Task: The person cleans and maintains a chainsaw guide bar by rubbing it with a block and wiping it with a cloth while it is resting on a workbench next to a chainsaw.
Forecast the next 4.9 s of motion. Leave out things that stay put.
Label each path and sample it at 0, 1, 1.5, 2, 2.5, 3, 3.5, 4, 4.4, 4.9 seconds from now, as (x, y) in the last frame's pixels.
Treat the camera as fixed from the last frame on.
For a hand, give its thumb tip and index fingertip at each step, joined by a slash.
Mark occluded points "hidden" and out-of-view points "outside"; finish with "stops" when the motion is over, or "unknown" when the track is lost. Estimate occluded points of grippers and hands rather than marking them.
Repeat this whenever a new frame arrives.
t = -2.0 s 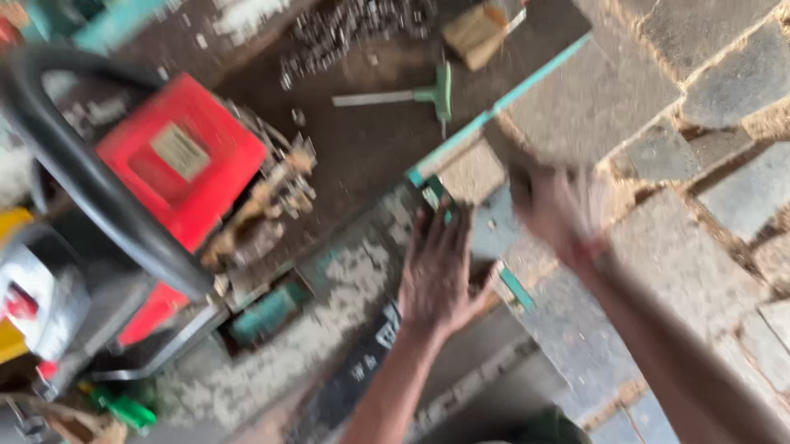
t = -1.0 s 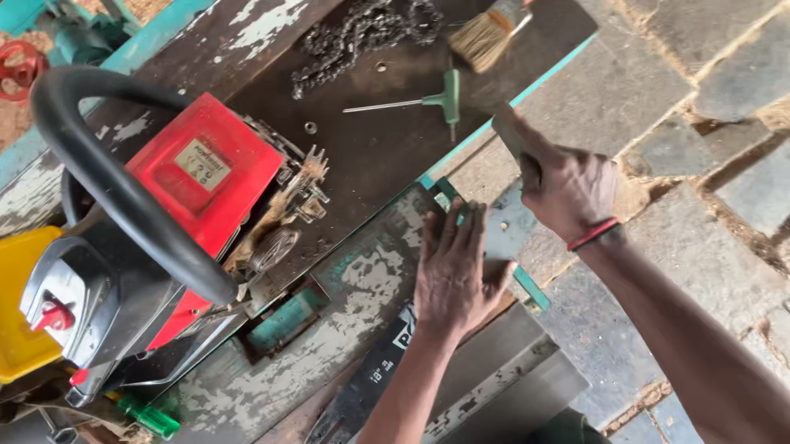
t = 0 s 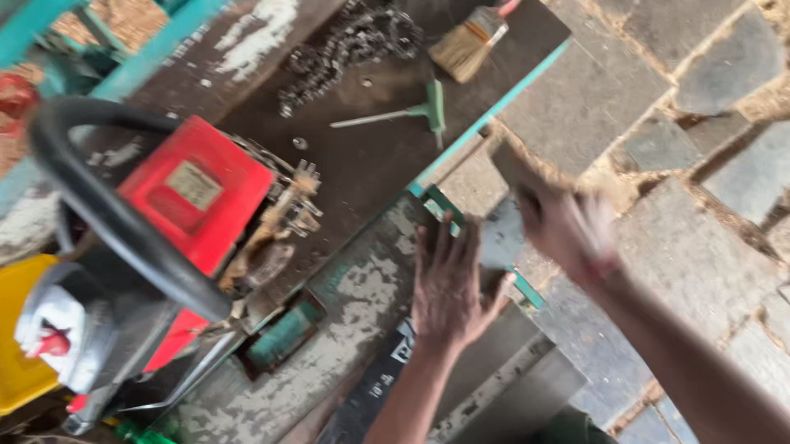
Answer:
flat brown rubbing block: (518, 176) (538, 191) (545, 146) (565, 224) (560, 204) (544, 186) (572, 220) (544, 178) (555, 200) (566, 196)
left hand: (512, 277)/(470, 220) (520, 272)/(484, 215) (520, 271)/(483, 216) (522, 277)/(486, 220) (532, 277)/(497, 222) (537, 277)/(498, 222) (543, 281)/(508, 224) (540, 276)/(505, 218) (543, 278)/(505, 220) (547, 275)/(511, 221)
right hand: (526, 197)/(518, 167) (545, 209)/(532, 167) (544, 158)/(547, 122) (554, 249)/(564, 203) (567, 209)/(562, 191) (555, 195)/(549, 176) (563, 221)/(560, 192) (553, 195)/(551, 171) (557, 214)/(553, 189) (561, 197)/(559, 170)

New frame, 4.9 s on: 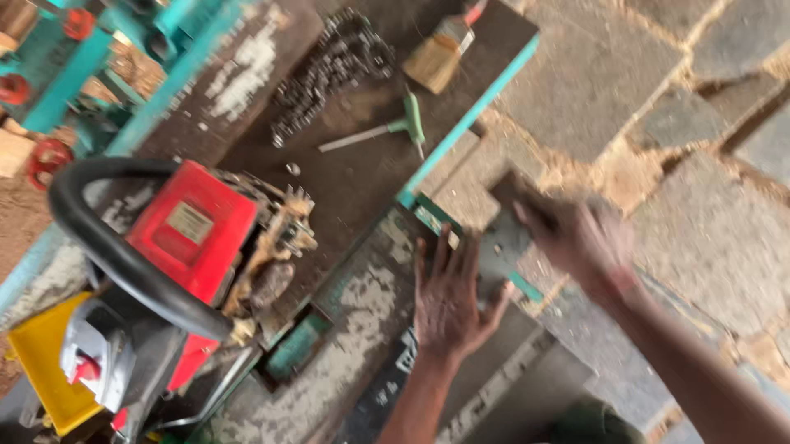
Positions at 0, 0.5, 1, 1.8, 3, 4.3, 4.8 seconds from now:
flat brown rubbing block: (521, 202) (528, 196) (560, 234) (536, 189) (549, 235) (356, 229) (356, 229)
left hand: (509, 283)/(472, 231) (506, 284)/(469, 230) (515, 288)/(474, 234) (508, 286)/(469, 229) (523, 292)/(482, 235) (451, 374)/(404, 332) (454, 373)/(404, 334)
right hand: (514, 205)/(512, 177) (534, 193)/(534, 193) (555, 235)/(553, 214) (546, 190)/(541, 174) (549, 237)/(547, 223) (454, 326)/(451, 275) (549, 216)/(549, 193)

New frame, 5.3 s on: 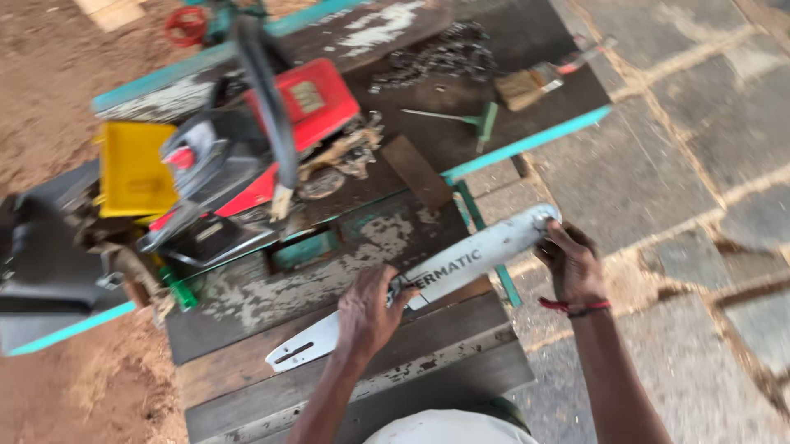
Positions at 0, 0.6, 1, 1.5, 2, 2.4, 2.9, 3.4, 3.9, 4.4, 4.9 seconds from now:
Powermatic chainsaw guide bar: (413, 285) (379, 291) stops
dirty khaki cloth: (123, 261) (123, 261) (115, 214) outside outside outside (29, 290) (318, 280) (412, 271) (215, 404) (332, 308)
left hand: (418, 292)/(395, 277) (211, 275)/(172, 270) (176, 243)/(150, 238) outside outside/(22, 247) outside (93, 257)/(120, 251) (328, 313)/(357, 315) (280, 356)/(268, 331) (167, 370)/(177, 333) (298, 344)/(267, 299)
right hand: (555, 226)/(551, 225) (570, 208)/(569, 204) (308, 272)/(309, 265) (106, 293)/(111, 235) (5, 178)/(9, 179) outside (58, 328)/(20, 301) (339, 267)/(351, 249) (428, 271)/(417, 240) (256, 413)/(231, 390) (367, 316)/(338, 286)

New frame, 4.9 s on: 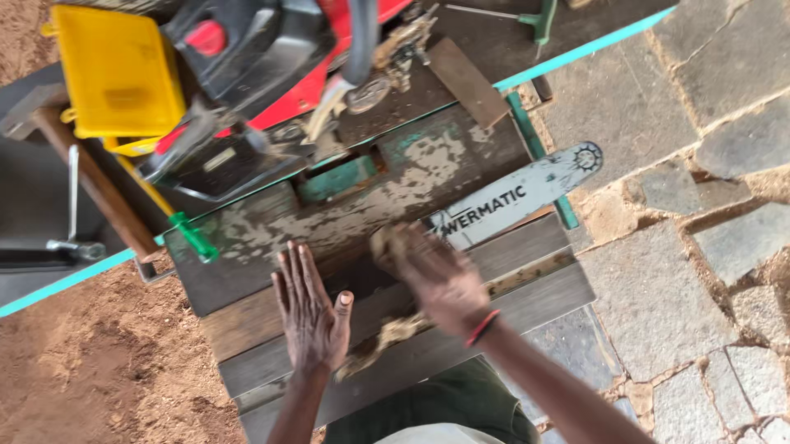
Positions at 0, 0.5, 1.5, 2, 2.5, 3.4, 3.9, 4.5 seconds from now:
Powermatic chainsaw guide bar: (451, 226) (451, 226) (451, 226) (451, 226) (472, 236) (477, 248) stops
dirty khaki cloth: (401, 253) (652, 153) (353, 293) (551, 190) (607, 169) (625, 195) (610, 175) (342, 289)
left hand: (350, 298)/(299, 250) (368, 296)/(311, 251) (330, 314)/(287, 265) (372, 302)/(320, 256) (377, 307)/(338, 265) (376, 308)/(368, 275) (367, 298)/(334, 251) (241, 311)/(258, 253)
right hand: (422, 265)/(393, 231) (640, 148)/(632, 142) (370, 324)/(335, 294) (556, 191)/(531, 193) (593, 169)/(585, 146) (633, 184)/(632, 179) (593, 188)/(604, 176) (328, 311)/(320, 287)

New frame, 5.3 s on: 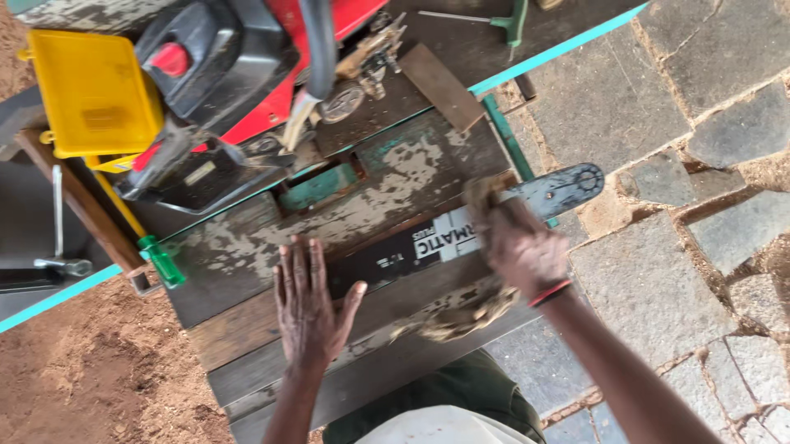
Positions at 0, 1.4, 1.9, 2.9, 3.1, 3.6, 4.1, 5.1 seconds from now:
Powermatic chainsaw guide bar: (447, 236) (447, 236) (447, 236) (447, 236) (447, 236) (447, 236) (380, 261) (357, 194)
dirty khaki cloth: (494, 210) (320, 296) (364, 271) (276, 309) (265, 307) (457, 212) (594, 188) (308, 291)
left hand: (363, 284)/(311, 236) (227, 294)/(238, 238) (305, 289)/(305, 271) (196, 325)/(213, 260) (194, 330)/(216, 270) (327, 303)/(273, 253) (378, 292)/(362, 244) (178, 364)/(181, 322)
right hand: (493, 214)/(492, 213) (312, 275)/(310, 255) (366, 273)/(368, 260) (272, 334)/(275, 304) (273, 326)/(263, 300) (469, 233)/(456, 208) (615, 181)/(612, 197) (311, 331)/(292, 287)

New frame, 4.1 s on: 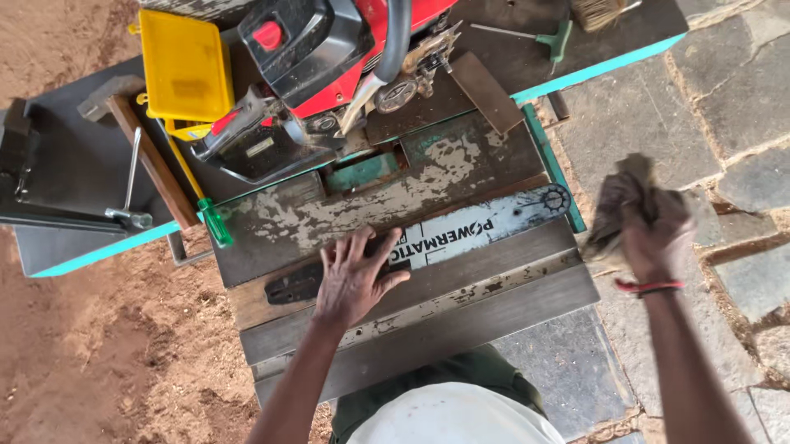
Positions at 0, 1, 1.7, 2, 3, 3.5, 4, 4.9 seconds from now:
Powermatic chainsaw guide bar: (417, 245) (406, 181) stops
dirty khaki cloth: (621, 203) (342, 271) (450, 274) (641, 213) (400, 339) (601, 269) (440, 184) (438, 272)
left hand: (408, 278)/(397, 232) (222, 320)/(223, 286) (354, 302)/(312, 271) (327, 279)/(290, 247) (268, 381)/(243, 333) (355, 262)/(406, 225) (451, 248)/(478, 235) (420, 167)/(461, 177)
right hand: (643, 198)/(639, 213) (340, 310)/(328, 265) (471, 298)/(456, 268) (629, 221)/(634, 208) (408, 356)/(401, 346) (601, 260)/(592, 247) (463, 184)/(439, 175) (428, 234)/(440, 243)

